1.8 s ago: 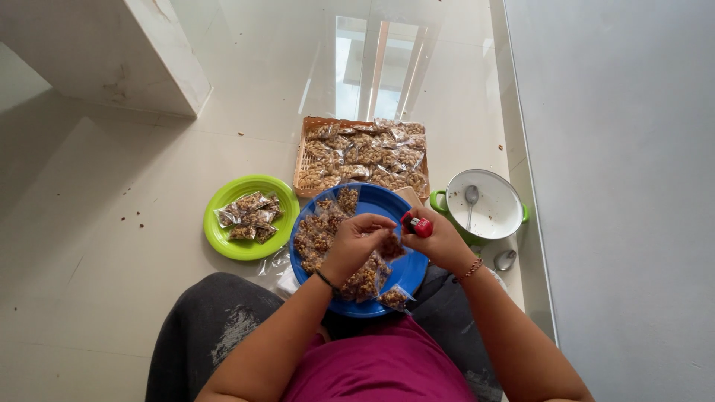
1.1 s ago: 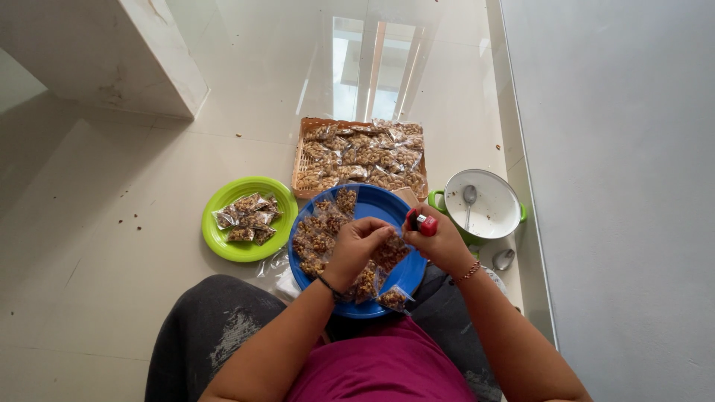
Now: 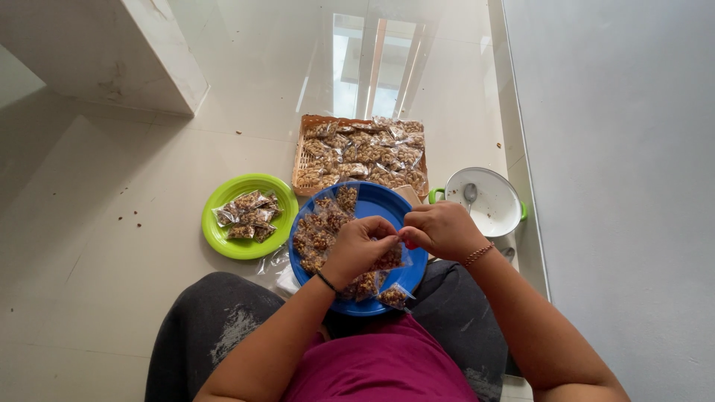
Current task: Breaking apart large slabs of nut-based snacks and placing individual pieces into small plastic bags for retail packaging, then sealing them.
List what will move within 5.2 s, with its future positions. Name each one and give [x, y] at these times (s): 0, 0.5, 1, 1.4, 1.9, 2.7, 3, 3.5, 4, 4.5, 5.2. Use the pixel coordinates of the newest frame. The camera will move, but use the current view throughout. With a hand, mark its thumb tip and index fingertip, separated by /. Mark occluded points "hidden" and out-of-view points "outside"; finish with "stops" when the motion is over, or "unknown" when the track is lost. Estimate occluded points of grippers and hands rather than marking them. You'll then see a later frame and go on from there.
red stapler: [410, 240] hidden hidden hidden hidden [395, 248] [392, 257] stops
small clear bag of nut snack: [389, 256] [389, 256] [388, 257] [387, 253] [384, 249] [369, 230] [373, 228] [372, 222] [373, 221] stops
left hand: [397, 238]/[400, 234] [399, 243]/[396, 239] [411, 260]/[397, 251] [403, 246]/[393, 255] [406, 248]/[401, 249] [365, 228]/[367, 219] [373, 234]/[372, 220] [372, 227]/[367, 218] [376, 222]/[363, 231] [384, 226]/[380, 226] [379, 224]/[377, 224]
right hand: [398, 226]/[407, 233] [395, 230]/[414, 239] [392, 230]/[407, 236] [386, 229]/[406, 234] [389, 221]/[406, 229] [383, 247]/[404, 239] [379, 251]/[400, 242] [390, 234]/[383, 233] [378, 240]/[378, 237] [380, 232]/[385, 232] [383, 235]/[387, 223]

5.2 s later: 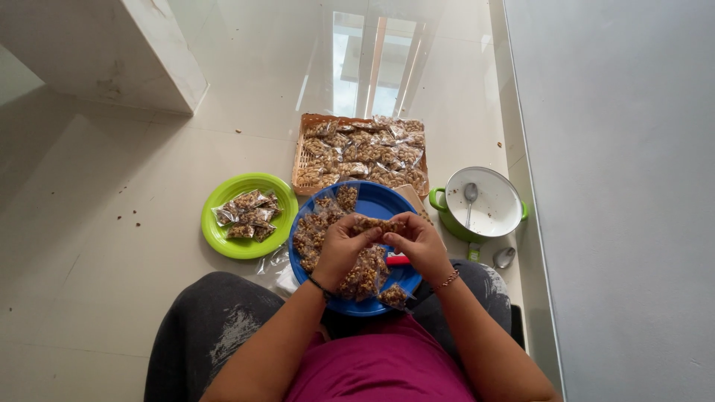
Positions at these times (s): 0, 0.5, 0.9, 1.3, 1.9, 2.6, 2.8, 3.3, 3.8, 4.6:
small clear bag of nut snack: [380, 227] [382, 225] [384, 223] [381, 220] [294, 202] [240, 214] stops
small clear bag of nut snack: hidden hidden hidden hidden hidden [366, 243] [373, 244] [395, 217] [394, 227] [392, 237]
left hand: [381, 227]/[379, 227] [378, 225]/[380, 223] [374, 225]/[367, 197] [380, 226]/[375, 209] [297, 199]/[291, 195] [251, 213]/[224, 218] [253, 216]/[224, 222] [285, 203]/[268, 188] [395, 220]/[394, 211] [385, 216]/[386, 218]
right hand: [385, 237]/[389, 226] [388, 233]/[397, 223] [401, 236]/[397, 217] [388, 227]/[390, 227] [380, 229]/[378, 229] [362, 245]/[367, 246] [370, 240]/[373, 243] [412, 210]/[413, 211] [407, 219]/[410, 221] [414, 220]/[414, 223]

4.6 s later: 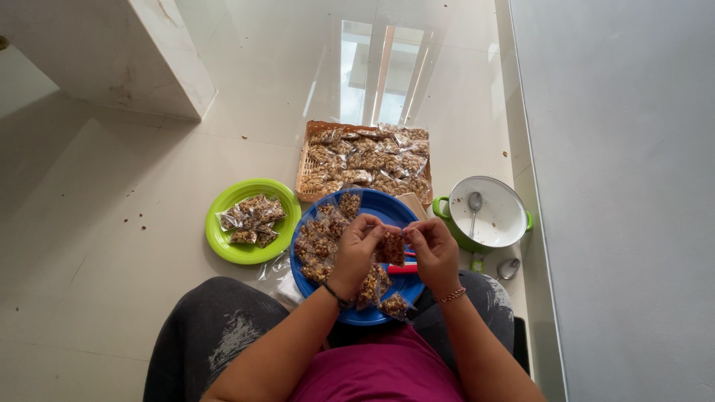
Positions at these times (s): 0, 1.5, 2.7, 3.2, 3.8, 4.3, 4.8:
small clear bag of nut snack: [390, 246] [398, 265] [396, 256] [397, 248] [390, 245] [379, 231] [379, 230]
left hand: [382, 225]/[384, 227] [397, 239]/[401, 233] [406, 239]/[398, 239] [409, 232]/[411, 228] [389, 216]/[401, 223] [384, 214]/[390, 219] [386, 215]/[390, 221]
right hand: [412, 229]/[412, 232] [415, 245]/[411, 236] [411, 238]/[408, 238] [412, 231]/[408, 233] [414, 227]/[406, 230] [412, 237]/[409, 229] [400, 274]/[396, 245]

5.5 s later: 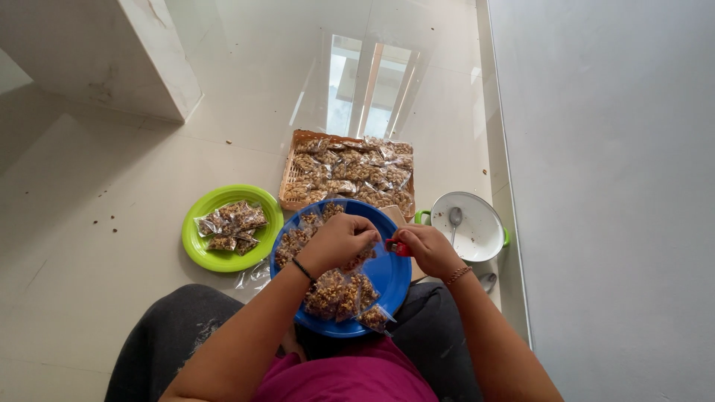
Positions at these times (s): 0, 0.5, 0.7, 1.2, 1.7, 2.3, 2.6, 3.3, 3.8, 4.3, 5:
red stapler: [400, 247] [392, 248] [390, 250] [389, 255] [391, 257] hidden hidden [389, 262] [409, 240] stops
small clear bag of nut snack: [361, 256] [366, 255] [364, 256] [362, 260] [360, 263] [360, 271] [360, 275] [357, 261] [359, 255] [367, 268] [364, 272]
left hand: [374, 232]/[381, 240] [375, 237]/[377, 249] [375, 237]/[375, 249] [377, 242]/[378, 253] [375, 250]/[376, 257] [384, 269]/[368, 267] [380, 274]/[370, 273] [372, 260]/[371, 257] [372, 255]/[374, 252] [376, 253]/[376, 263] [378, 261]/[380, 265]
right hand: [400, 226]/[397, 250] [384, 238]/[375, 240] [381, 241]/[374, 243] [381, 245]/[372, 249] [379, 239]/[394, 259] [376, 245]/[393, 257] [374, 250]/[389, 261] [383, 243]/[394, 261] [412, 223]/[396, 243] [377, 251]/[384, 240] [421, 236]/[392, 244]

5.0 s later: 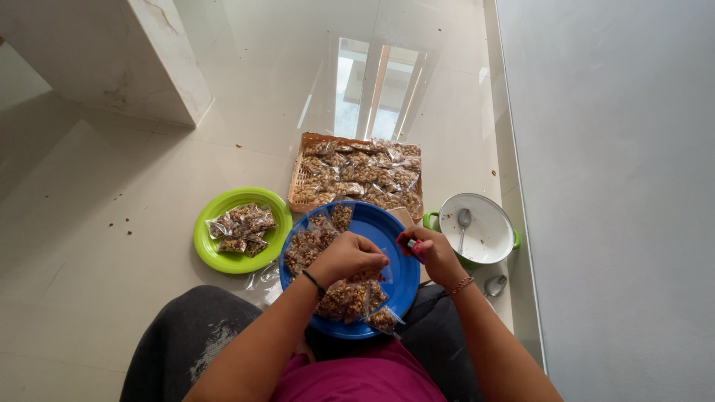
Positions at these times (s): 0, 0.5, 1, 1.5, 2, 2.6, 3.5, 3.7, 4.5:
red stapler: [412, 246] [398, 260] [395, 258] [404, 250] [413, 242] [387, 267] [380, 272] [376, 276] [375, 281]
left hand: [385, 263]/[386, 267] [384, 263]/[385, 269] [387, 261]/[384, 273] [402, 269]/[377, 276] [378, 251]/[376, 255] [374, 247]/[378, 238] [365, 238]/[385, 251] [362, 235]/[383, 249] [373, 228]/[388, 256]
right hand: [427, 238]/[398, 245] [390, 243]/[398, 257] [384, 241]/[399, 259] [385, 241]/[401, 256] [428, 209]/[398, 235] [404, 236]/[390, 247] [381, 311]/[394, 301] [369, 327]/[384, 316] [461, 299]/[456, 286]

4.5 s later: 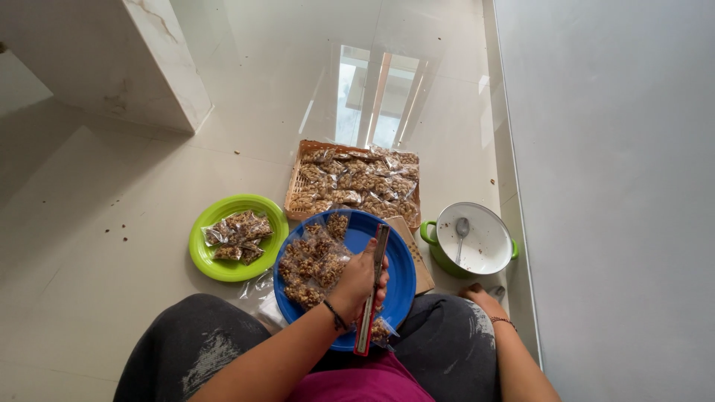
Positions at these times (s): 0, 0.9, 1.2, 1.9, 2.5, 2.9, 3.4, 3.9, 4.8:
red stapler: [372, 290] [389, 305] [378, 299] [426, 312] [384, 297] [383, 302] [388, 304] [386, 308] [390, 312]
small green staple box: hidden [424, 280] [412, 287] [424, 307] [421, 282] [422, 286] [425, 288] [424, 296] [431, 300]
left hand: [371, 237]/[386, 265] [418, 280]/[425, 284] [403, 277]/[412, 276] [413, 313]/[420, 304] [411, 286]/[408, 277] [413, 289]/[408, 279] [417, 290]/[414, 278] [415, 297]/[416, 284] [419, 300]/[419, 289]
right hand: [460, 308]/[455, 295] [411, 295]/[425, 283] [429, 305]/[432, 297] [432, 301]/[419, 297] [439, 297]/[429, 271] [442, 292]/[430, 275] [442, 302]/[440, 292] [453, 299]/[442, 297] [466, 306]/[461, 312]

